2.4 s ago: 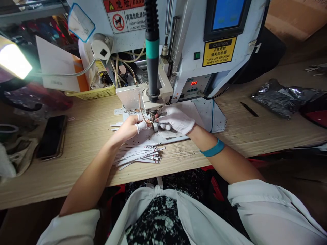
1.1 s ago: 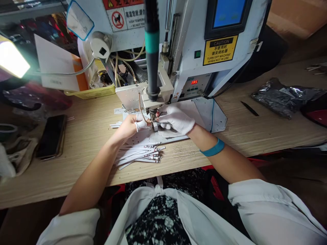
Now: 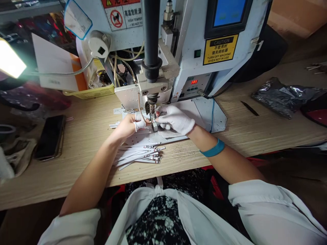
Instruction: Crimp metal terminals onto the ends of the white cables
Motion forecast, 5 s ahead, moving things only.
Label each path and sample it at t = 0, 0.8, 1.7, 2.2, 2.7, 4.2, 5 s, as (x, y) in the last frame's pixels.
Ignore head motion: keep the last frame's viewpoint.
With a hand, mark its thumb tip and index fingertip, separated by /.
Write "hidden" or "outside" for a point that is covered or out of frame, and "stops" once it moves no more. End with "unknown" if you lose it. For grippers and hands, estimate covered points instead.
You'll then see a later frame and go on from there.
white flat cable: (147, 122) (147, 122) (149, 132) (128, 150) (130, 173) stops
white flat cable: hidden hidden hidden hidden (137, 126) (145, 121) (148, 121)
small metal terminal: hidden hidden hidden hidden (174, 121) (155, 119) (156, 121)
left hand: (149, 125)/(148, 126) (150, 124)/(148, 125) (157, 137)/(144, 142) (132, 154)/(130, 155) (140, 130)/(142, 130) (149, 124)/(145, 126) (153, 124)/(150, 125)
right hand: (154, 121)/(157, 115) (155, 121)/(158, 115) (157, 131)/(161, 122) (138, 145)/(142, 144) (174, 121)/(171, 122) (155, 122)/(156, 117) (154, 121)/(156, 116)

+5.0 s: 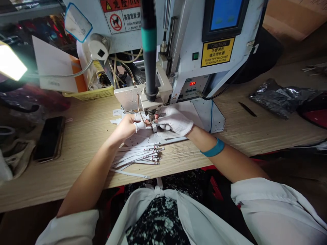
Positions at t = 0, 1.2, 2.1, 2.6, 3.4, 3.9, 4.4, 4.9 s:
white flat cable: hidden (141, 130) (143, 123) (146, 122) (147, 123) (141, 135) hidden hidden
small metal terminal: hidden hidden hidden hidden hidden hidden (161, 123) (162, 114)
left hand: (152, 125)/(149, 126) (141, 133)/(141, 137) (149, 126)/(144, 129) (151, 126)/(148, 129) (152, 126)/(149, 127) (146, 133)/(144, 133) (142, 125)/(143, 127) (146, 124)/(143, 128)
right hand: (153, 122)/(156, 117) (161, 120)/(157, 119) (152, 120)/(155, 118) (153, 122)/(155, 118) (153, 122)/(155, 118) (165, 116)/(161, 117) (161, 121)/(161, 123) (161, 114)/(162, 115)

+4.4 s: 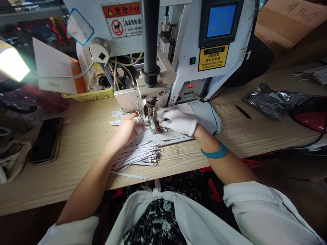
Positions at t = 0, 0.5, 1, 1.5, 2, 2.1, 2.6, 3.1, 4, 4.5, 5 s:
small metal terminal: (160, 125) (161, 116) (155, 122) (153, 123) (152, 124) (153, 123) (153, 123) (153, 123) (153, 123) hidden hidden
left hand: (141, 127)/(142, 128) (145, 125)/(142, 129) (150, 127)/(143, 130) (151, 127)/(144, 130) (149, 127)/(146, 130) (149, 127)/(145, 131) (152, 127)/(147, 130) (149, 127)/(147, 128) (149, 126)/(147, 128) (141, 127)/(142, 128) (142, 127)/(141, 130)
right hand: (161, 123)/(160, 125) (160, 116)/(161, 117) (154, 124)/(155, 121) (153, 123)/(152, 117) (153, 123)/(153, 118) (152, 123)/(153, 118) (152, 124)/(154, 117) (152, 124)/(154, 117) (153, 123)/(155, 117) (164, 122)/(163, 122) (157, 120)/(160, 120)

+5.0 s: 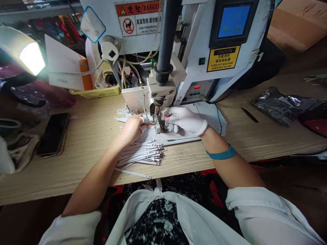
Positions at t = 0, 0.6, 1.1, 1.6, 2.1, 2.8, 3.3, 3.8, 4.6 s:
white flat cable: hidden hidden hidden hidden hidden (142, 126) (144, 124) (147, 124) (150, 124)
small metal terminal: (165, 118) (159, 121) (157, 122) (159, 122) (158, 122) hidden hidden hidden hidden
left hand: (146, 126)/(145, 129) (156, 126)/(145, 131) (160, 127)/(151, 130) (157, 127)/(149, 129) (157, 127)/(149, 130) (145, 129)/(145, 131) (146, 126)/(146, 128) (152, 126)/(145, 130) (160, 127)/(151, 129)

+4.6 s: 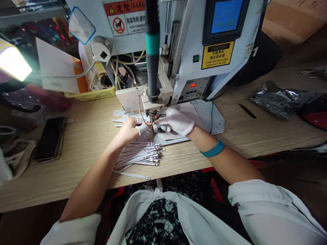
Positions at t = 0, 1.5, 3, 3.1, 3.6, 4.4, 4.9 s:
white flat cable: hidden hidden (139, 124) (140, 124) (143, 124) (146, 124) (147, 124)
left hand: (157, 127)/(148, 130) (155, 126)/(147, 129) (140, 126)/(141, 127) (140, 126)/(143, 128) (137, 129)/(144, 129) (152, 126)/(148, 129) (152, 126)/(149, 129)
right hand: (154, 123)/(155, 118) (154, 123)/(157, 118) (160, 124)/(157, 126) (160, 124)/(157, 126) (157, 122)/(157, 118) stops

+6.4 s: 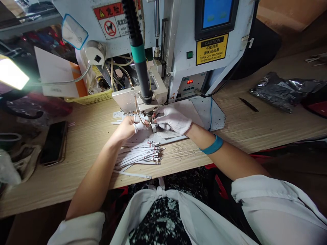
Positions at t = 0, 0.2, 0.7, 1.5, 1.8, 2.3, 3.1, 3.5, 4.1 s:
white flat cable: (146, 122) (146, 123) (140, 127) hidden hidden hidden hidden hidden hidden
white flat cable: hidden hidden hidden (137, 126) (139, 125) (142, 124) (144, 123) (145, 123) (139, 134)
small metal terminal: hidden hidden hidden (161, 113) (159, 114) (153, 121) (152, 121) (153, 121) hidden
left hand: (150, 126)/(149, 125) (150, 126)/(147, 126) (148, 130)/(143, 131) (137, 127)/(139, 129) (145, 125)/(142, 130) (147, 125)/(142, 129) (149, 126)/(144, 129) (149, 126)/(145, 127) (144, 134)/(142, 136)
right hand: (151, 122)/(153, 116) (152, 122)/(153, 116) (159, 116)/(159, 114) (163, 113)/(160, 114) (156, 115)/(159, 114) (152, 123)/(153, 120) (151, 122)/(153, 117) (151, 122)/(153, 117) (163, 116)/(161, 116)

